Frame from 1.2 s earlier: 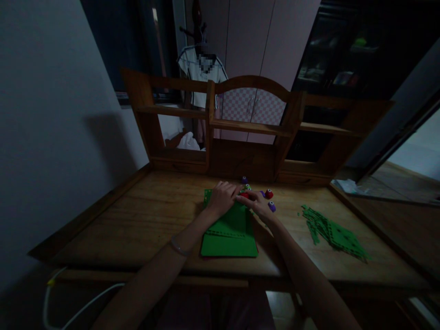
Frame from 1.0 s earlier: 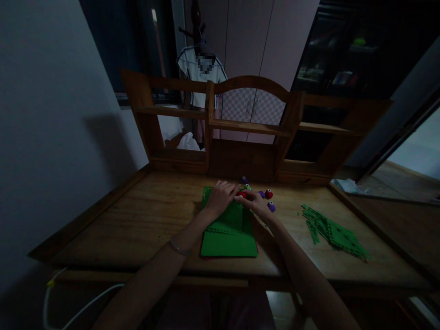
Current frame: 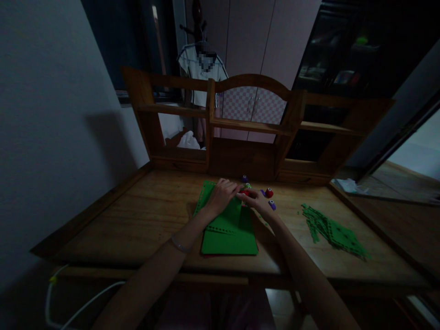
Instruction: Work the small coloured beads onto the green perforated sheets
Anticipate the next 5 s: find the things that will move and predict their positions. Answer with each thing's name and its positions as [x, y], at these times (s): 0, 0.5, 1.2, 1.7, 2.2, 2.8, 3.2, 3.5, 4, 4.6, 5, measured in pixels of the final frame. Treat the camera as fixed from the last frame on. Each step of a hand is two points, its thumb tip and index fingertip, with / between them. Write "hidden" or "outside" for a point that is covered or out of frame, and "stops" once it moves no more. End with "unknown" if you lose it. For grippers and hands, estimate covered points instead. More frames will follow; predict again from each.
green perforated paper sheet: [220, 213] [220, 211] [219, 212] [219, 212] [220, 212] [220, 213] [223, 216] [223, 214] [221, 198] stops
left hand: [242, 190]/[236, 193] [240, 188]/[236, 192] [241, 189]/[236, 192] [240, 189]/[235, 192] [242, 191]/[237, 193] [241, 190]/[236, 193] [241, 187]/[241, 182] [247, 199]/[244, 189] [243, 203]/[241, 200] stops
right hand: [241, 196]/[241, 197] [241, 197]/[244, 193] [242, 196]/[244, 193] [241, 198]/[244, 193] [242, 198]/[245, 195] [241, 196]/[242, 193] [244, 193]/[243, 196] [247, 189]/[245, 195] [248, 187]/[247, 194] [248, 188]/[247, 195] [251, 186]/[251, 194]

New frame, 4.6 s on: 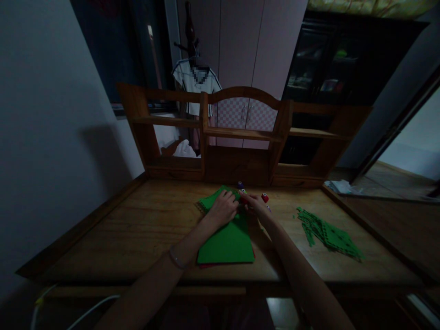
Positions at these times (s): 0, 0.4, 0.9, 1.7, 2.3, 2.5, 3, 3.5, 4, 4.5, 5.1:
left hand: [237, 209]/[236, 208] [238, 210]/[237, 209] [238, 210]/[235, 210] [239, 200]/[236, 201] [232, 195]/[228, 201] stops
right hand: [243, 195]/[243, 201] [246, 192]/[247, 200] [259, 185]/[252, 197] [252, 187]/[254, 203] [258, 185]/[260, 204] stops

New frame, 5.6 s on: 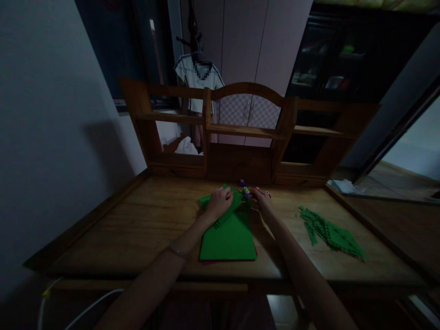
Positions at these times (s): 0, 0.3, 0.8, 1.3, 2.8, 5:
green perforated paper sheet: [221, 206] [221, 205] [221, 204] [221, 192] [219, 219] [223, 229]
small red craft punch: [255, 195] [256, 194] [251, 200] [252, 197] [249, 200] [240, 197]
left hand: [230, 194]/[228, 199] [229, 195]/[227, 199] [230, 196]/[228, 200] [227, 188]/[225, 194] [235, 196]/[233, 196] [237, 201]/[233, 205]
right hand: [251, 188]/[254, 197] [247, 192]/[251, 197] [241, 205]/[246, 208] [245, 194]/[244, 196] [239, 203]/[239, 203] [252, 189]/[245, 199]

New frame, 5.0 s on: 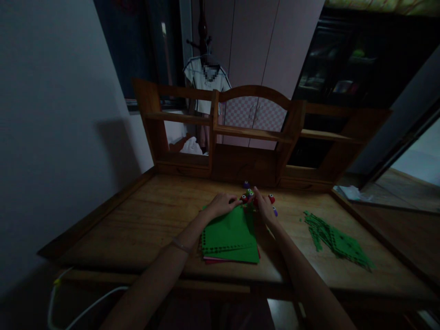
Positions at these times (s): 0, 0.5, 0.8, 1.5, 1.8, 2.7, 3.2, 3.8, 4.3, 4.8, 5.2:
left hand: [242, 202]/[236, 206] [243, 202]/[237, 206] [243, 203]/[238, 206] [242, 201]/[239, 206] [242, 200]/[239, 205] [243, 201]/[240, 205] [243, 201]/[238, 203] [232, 188]/[230, 202] [229, 185]/[228, 201] stops
right hand: [257, 191]/[249, 201] [257, 191]/[249, 202] [256, 191]/[249, 202] [258, 191]/[251, 201] [255, 190]/[251, 198] [257, 189]/[256, 194] [263, 187]/[256, 197] [261, 188]/[257, 199] [259, 188]/[256, 198] [246, 193]/[243, 200] [247, 192]/[243, 199]

